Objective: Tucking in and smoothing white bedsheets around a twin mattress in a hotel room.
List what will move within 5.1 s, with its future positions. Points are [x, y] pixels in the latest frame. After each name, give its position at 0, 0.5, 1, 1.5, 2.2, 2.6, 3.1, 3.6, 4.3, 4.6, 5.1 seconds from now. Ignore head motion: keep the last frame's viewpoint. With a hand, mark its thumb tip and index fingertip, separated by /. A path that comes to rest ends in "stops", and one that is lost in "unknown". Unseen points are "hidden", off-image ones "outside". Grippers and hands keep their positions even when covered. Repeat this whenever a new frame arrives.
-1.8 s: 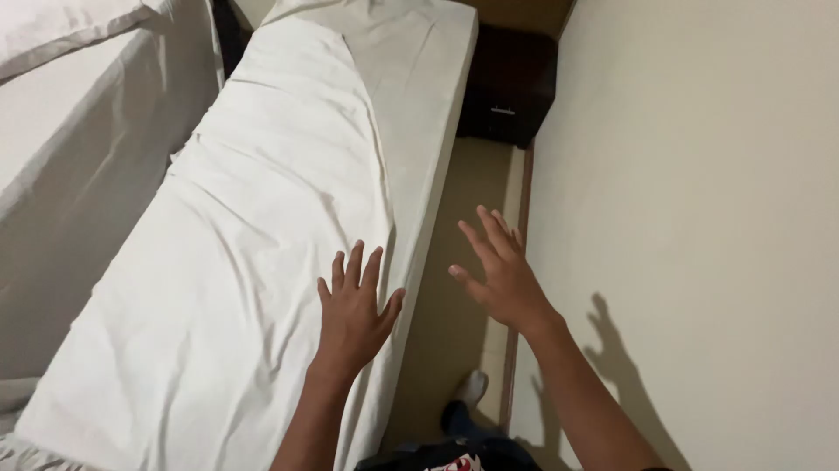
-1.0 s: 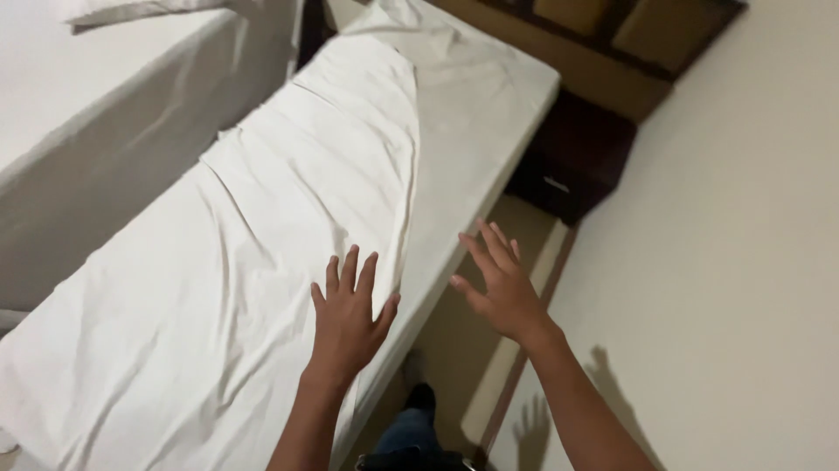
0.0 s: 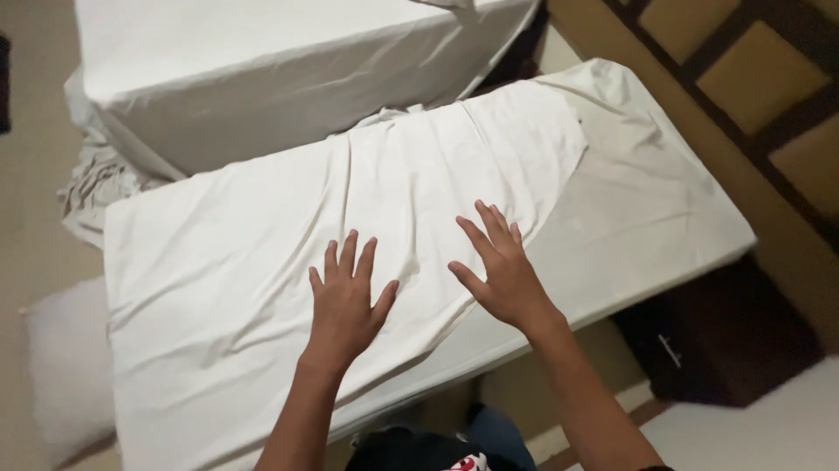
white flat bedsheet: [334, 242] [334, 242] [334, 242] [334, 242] [334, 242] [334, 242] [334, 242] [334, 242] [334, 242] [304, 219] [301, 224]
left hand: [394, 286]/[370, 241] [386, 318]/[346, 282] [383, 335]/[339, 302] [385, 335]/[341, 304] [385, 340]/[337, 319] [379, 348]/[330, 332] [353, 343]/[309, 327] [336, 339]/[300, 323] [317, 342]/[290, 332] [313, 344]/[295, 320] [306, 339]/[307, 321]
right hand: [452, 268]/[459, 221] [449, 282]/[442, 235] [424, 305]/[411, 260] [424, 302]/[409, 257] [425, 303]/[402, 263] [418, 312]/[392, 274] [378, 322]/[355, 287] [352, 321]/[333, 289] [340, 328]/[318, 300] [340, 324]/[321, 312] [344, 318]/[320, 305]

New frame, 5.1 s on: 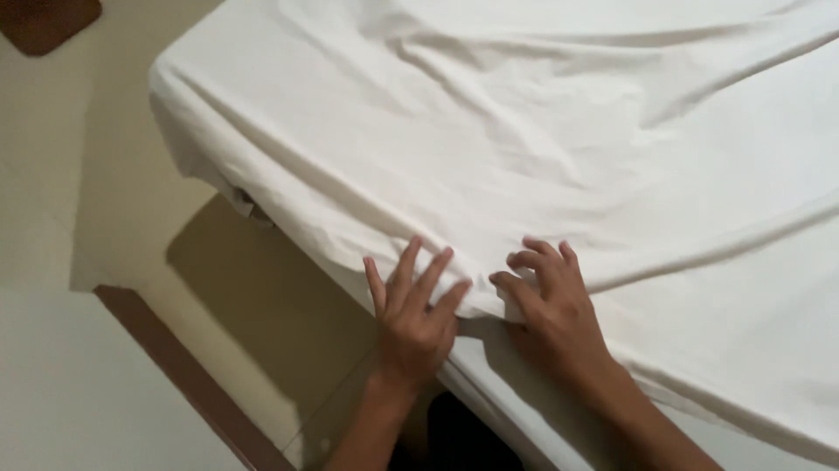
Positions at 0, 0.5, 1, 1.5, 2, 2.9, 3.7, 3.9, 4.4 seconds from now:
white flat bedsheet: [642, 164] [549, 166] [534, 145] [548, 138] [611, 147] [656, 146] [736, 152] [741, 155] [770, 158]
left hand: [447, 301]/[466, 283] [376, 313]/[379, 297] [387, 336]/[384, 317] [510, 359]/[491, 301] [526, 340]/[527, 306] [518, 345]/[524, 336] [654, 373]/[647, 303] [651, 359]/[642, 345] [637, 356]/[619, 349]
right hand: [511, 315]/[497, 277] [461, 321]/[453, 304] [459, 346]/[448, 321] [532, 362]/[544, 271] [578, 336]/[579, 326] [572, 342]/[579, 344] [656, 393]/[668, 290] [694, 355]/[693, 335] [676, 360]/[681, 348]

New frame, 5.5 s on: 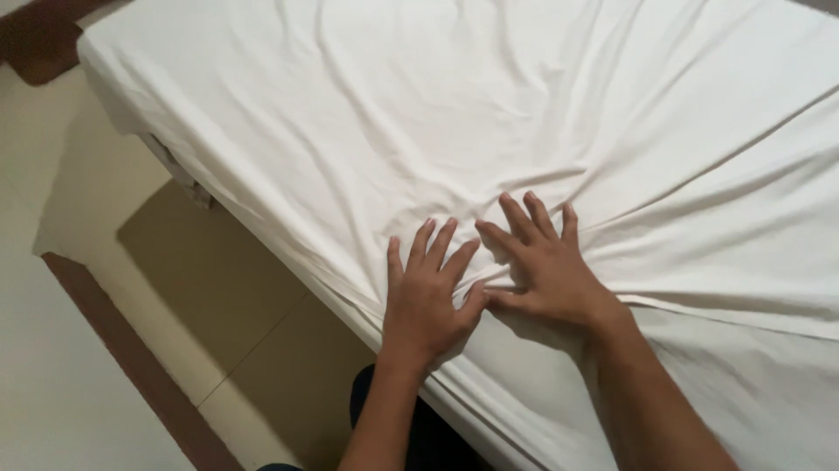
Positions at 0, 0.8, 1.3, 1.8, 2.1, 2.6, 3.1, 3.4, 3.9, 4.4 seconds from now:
white flat bedsheet: [544, 92] [540, 99] [542, 98] [562, 95] [560, 101] [547, 124] [546, 123] [532, 130] [553, 115] [561, 114]
left hand: [481, 287]/[474, 242] [480, 280]/[467, 242] [480, 279]/[468, 245] [503, 310]/[498, 260] [483, 287]/[479, 269] [489, 295]/[487, 280] [495, 304]/[493, 296] [485, 318]/[485, 308] [547, 331]/[553, 302] [585, 329]/[591, 308]
right hand: [483, 303]/[481, 223] [484, 310]/[489, 217] [486, 299]/[489, 219] [500, 275]/[494, 223] [496, 269]/[488, 251] [559, 263]/[562, 265] [584, 308]/[593, 307] [572, 323]/[577, 319] [662, 307]/[659, 293] [652, 309]/[658, 308]

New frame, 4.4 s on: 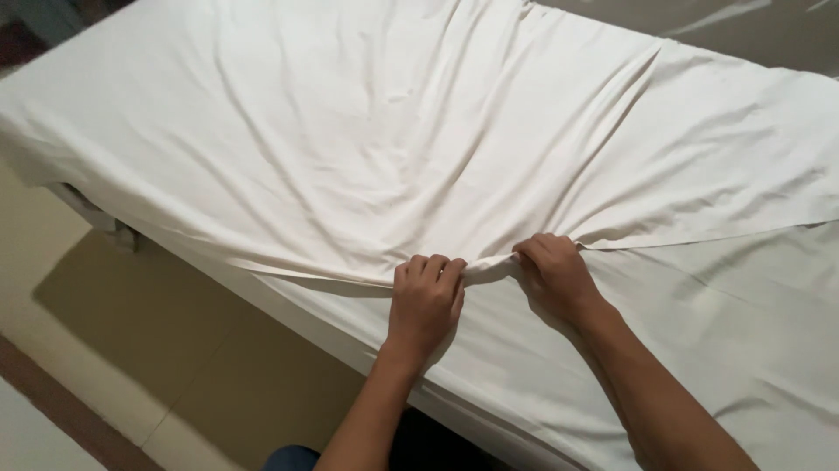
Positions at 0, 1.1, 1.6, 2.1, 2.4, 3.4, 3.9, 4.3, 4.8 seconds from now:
white flat bedsheet: [413, 111] [408, 134] [416, 135] [433, 137] [427, 134] [426, 144] [419, 147] [428, 134] [433, 151]
left hand: [462, 285]/[462, 266] [438, 303]/[437, 289] [499, 308]/[508, 281] [508, 313]/[506, 305] [506, 310]/[505, 302] [504, 325]/[510, 286] [524, 307]/[526, 292] [530, 318]/[525, 299] [523, 330]/[527, 310]
right hand: [514, 262]/[516, 259] [509, 306]/[506, 295] [559, 302]/[553, 281] [563, 309]/[565, 297] [558, 304]/[562, 295] [585, 311]/[579, 279] [606, 302]/[598, 285] [601, 313]/[613, 313] [602, 323]/[593, 304]

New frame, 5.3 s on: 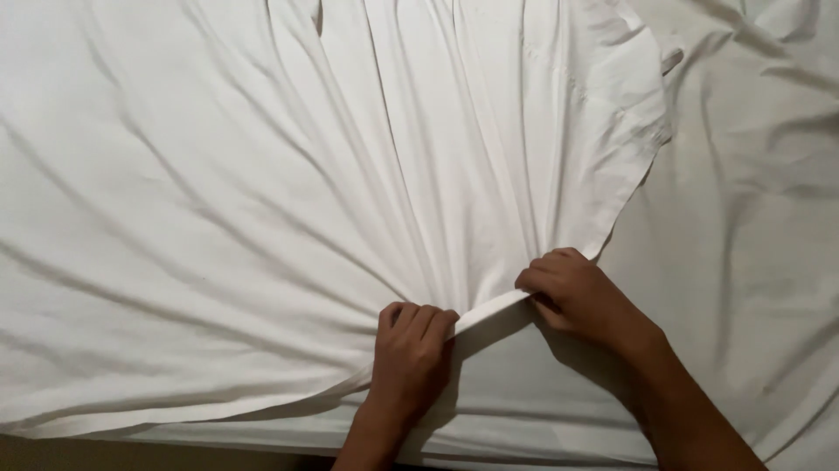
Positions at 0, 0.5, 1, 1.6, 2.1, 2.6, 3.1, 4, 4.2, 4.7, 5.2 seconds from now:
white flat bedsheet: [282, 177] [299, 167] [290, 167] [336, 161] [342, 171] [340, 205] [356, 218] [346, 208] [331, 202] [324, 210] [307, 231]
left hand: [446, 333]/[453, 322] [455, 349]/[455, 331] [499, 311]/[502, 305] [538, 340]/[536, 342] [524, 281]/[515, 248] [470, 252]/[454, 199] [497, 293]/[475, 245] [494, 297]/[480, 253] [471, 287]/[459, 242] [435, 265]/[420, 224] [579, 262]/[578, 216]
right hand: [532, 301]/[524, 290] [538, 328]/[529, 310] [585, 281]/[579, 265] [641, 331]/[641, 307] [608, 287]/[612, 254] [518, 244]/[535, 181] [561, 267]/[566, 219] [559, 259]/[561, 214] [541, 253]/[545, 207] [509, 241]/[517, 202] [697, 231]/[686, 200]

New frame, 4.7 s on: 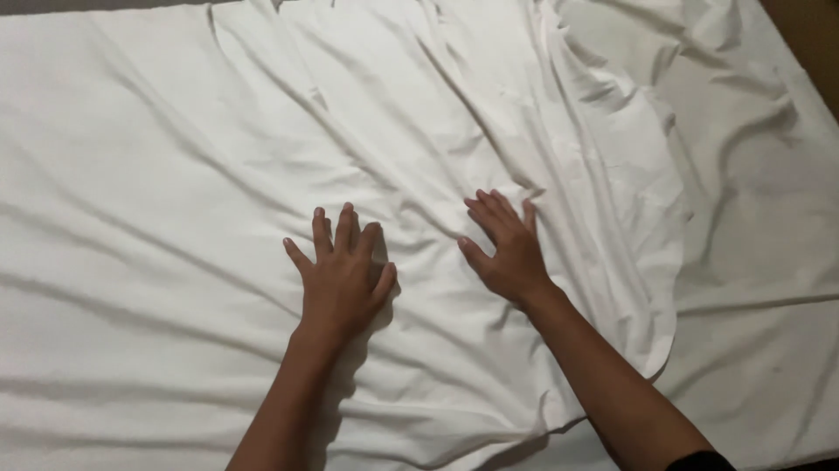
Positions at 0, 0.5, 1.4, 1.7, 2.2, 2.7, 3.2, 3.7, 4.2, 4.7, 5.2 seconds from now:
white flat bedsheet: [269, 216] [250, 239] [299, 224] [301, 244] [356, 238] [344, 232] [345, 226] [350, 214] [355, 217] [366, 228] [332, 240]
left hand: [390, 270]/[373, 230] [528, 257]/[524, 213] [560, 242]/[559, 228] [561, 250]/[567, 236] [629, 265]/[636, 257] [602, 282]/[599, 253] [611, 304]/[596, 277] [614, 301]/[603, 282] [601, 309]/[595, 307] [596, 332]/[599, 319] [520, 373]/[519, 333]
right hand: [462, 242]/[468, 203] [633, 221]/[620, 192] [619, 179]/[617, 167] [645, 189]/[652, 184] [838, 240]/[836, 237] [658, 272]/[668, 263] [650, 271]/[656, 269] [664, 261]/[670, 263] [670, 299]/[674, 295] [693, 319]/[695, 314] [564, 353]/[566, 323]

